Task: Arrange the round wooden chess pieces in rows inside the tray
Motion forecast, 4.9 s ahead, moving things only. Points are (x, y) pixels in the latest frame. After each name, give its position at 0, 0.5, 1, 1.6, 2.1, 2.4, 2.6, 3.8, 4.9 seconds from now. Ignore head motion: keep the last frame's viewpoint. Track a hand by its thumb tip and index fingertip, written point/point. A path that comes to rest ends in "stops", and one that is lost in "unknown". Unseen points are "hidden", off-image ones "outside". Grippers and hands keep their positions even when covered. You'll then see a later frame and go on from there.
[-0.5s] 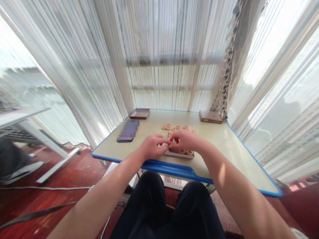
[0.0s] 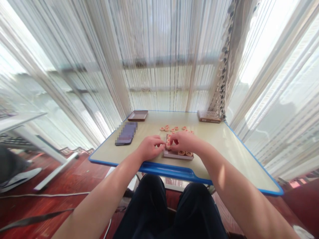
round wooden chess piece with red character: hidden hidden hidden hidden hidden hidden (168, 127) (176, 123) (173, 136)
left hand: (164, 146)/(166, 147) (166, 143)/(166, 148) (166, 144)/(167, 146) (164, 137)/(166, 140) (175, 129)/(173, 130) (173, 129)/(171, 129) (174, 130)/(171, 130) (176, 125)/(177, 121) (166, 138)/(169, 137)
right hand: (170, 148)/(172, 146) (171, 148)/(172, 146) (173, 148)/(176, 151) (177, 136)/(175, 139) (183, 129)/(179, 127) (182, 128)/(179, 128) (182, 128)/(180, 127) (177, 124)/(176, 121) (176, 139)/(177, 137)

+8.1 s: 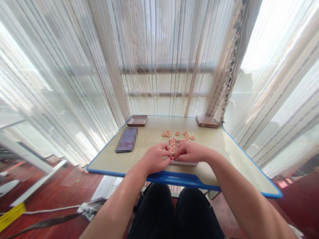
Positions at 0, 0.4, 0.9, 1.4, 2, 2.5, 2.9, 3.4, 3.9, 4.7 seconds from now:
round wooden chess piece with red character: hidden hidden hidden hidden hidden hidden (170, 131) (170, 133) (170, 133) (181, 134)
left hand: (170, 159)/(174, 161) (166, 144)/(168, 141) (165, 133)/(169, 131) (165, 138)/(170, 132) (169, 132)/(170, 133) (174, 134)/(173, 138) (173, 129)/(174, 132) (173, 132)/(174, 133) (173, 133)/(174, 135) (181, 136)/(181, 133)
right hand: (179, 159)/(174, 162) (192, 131)/(188, 128) (191, 137)/(188, 134) (191, 137)/(187, 136) (193, 138)/(190, 133) (192, 136)/(189, 136) (192, 139)/(192, 135) (192, 138)/(192, 136) (192, 140)/(192, 138) (181, 138)/(184, 135)

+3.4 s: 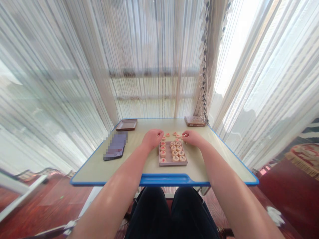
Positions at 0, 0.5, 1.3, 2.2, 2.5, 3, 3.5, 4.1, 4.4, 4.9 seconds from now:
round wooden chess piece with red character: (160, 134) (160, 134) (170, 134) (179, 136) (179, 136) (179, 135) (170, 133) (162, 149) (162, 154) (162, 157)
left hand: (163, 133)/(164, 134) (163, 134)/(164, 136) (170, 136)/(171, 134) (154, 135)/(154, 135) (155, 136)/(156, 139) (160, 132)/(161, 131) (169, 136)/(169, 132) (163, 152)/(165, 149) (160, 156)/(163, 153) (162, 159)/(163, 157)
right hand: (182, 138)/(182, 135) (181, 139)/(182, 138) (170, 138)/(173, 135) (178, 136)/(178, 135) (178, 136)/(177, 136) (177, 135)/(178, 133) (171, 134)/(171, 133) (165, 161)/(164, 159) stops

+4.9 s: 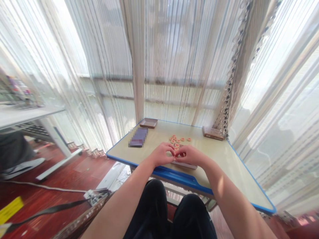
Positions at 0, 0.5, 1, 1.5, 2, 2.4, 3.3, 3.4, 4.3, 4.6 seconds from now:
round wooden chess piece with red character: hidden hidden (172, 137) (177, 137) (181, 137) (182, 137) (184, 136) (183, 136) (182, 148) (182, 148)
left hand: (174, 158)/(175, 157) (171, 152)/(175, 149) (171, 140)/(174, 138) (179, 139)/(179, 137) (183, 138)/(185, 139) (183, 138)/(186, 139) (184, 136)/(186, 137) (184, 137)/(185, 137) (180, 139)/(181, 141) (180, 139)/(181, 142)
right hand: (176, 160)/(176, 158) (178, 155)/(178, 156) (187, 142)/(186, 145) (187, 142)/(185, 139) (183, 140)/(182, 139) (183, 140)/(182, 138) (184, 138)/(185, 136) (184, 138)/(185, 136) (181, 149)/(181, 147) (181, 148)/(181, 147)

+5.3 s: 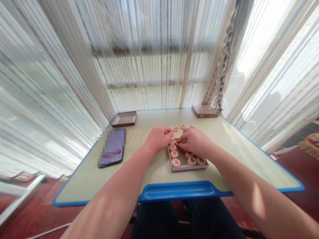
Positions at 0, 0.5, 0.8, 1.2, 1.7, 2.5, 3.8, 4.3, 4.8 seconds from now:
round wooden chess piece with red character: hidden hidden hidden hidden hidden hidden (161, 129) (159, 132) (169, 130)
left hand: (172, 132)/(174, 136) (162, 127)/(164, 128) (165, 135)/(172, 134) (166, 136)/(175, 136) (158, 134)/(165, 130) (158, 133)/(166, 131) (158, 131)/(163, 126) (158, 134)/(161, 130) (172, 132)/(168, 128)
right hand: (177, 144)/(179, 146) (178, 143)/(179, 143) (182, 128)/(179, 129) (187, 126)/(183, 129) (186, 129)/(186, 133) (188, 134)/(186, 133) (189, 133)/(185, 133) (189, 134)/(186, 133) (185, 129)/(181, 127)

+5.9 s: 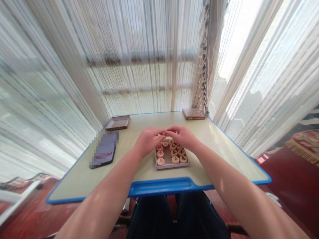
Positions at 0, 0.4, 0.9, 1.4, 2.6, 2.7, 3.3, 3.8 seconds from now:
round wooden chess piece with red character: (164, 133) (165, 133) (165, 140) (165, 141) (163, 143) stops
left hand: (164, 137)/(166, 132) (164, 136)/(163, 132) (156, 139)/(163, 136) (154, 139)/(163, 138) (158, 141)/(160, 142) (159, 142)/(160, 142) (158, 141)/(161, 142) (151, 133)/(157, 132)
right hand: (167, 133)/(164, 133) (167, 136)/(165, 131) (167, 142)/(166, 138) (166, 142)/(165, 142) (164, 144)/(164, 141) (165, 145)/(164, 141) (164, 145)/(164, 142) (165, 141)/(166, 140)

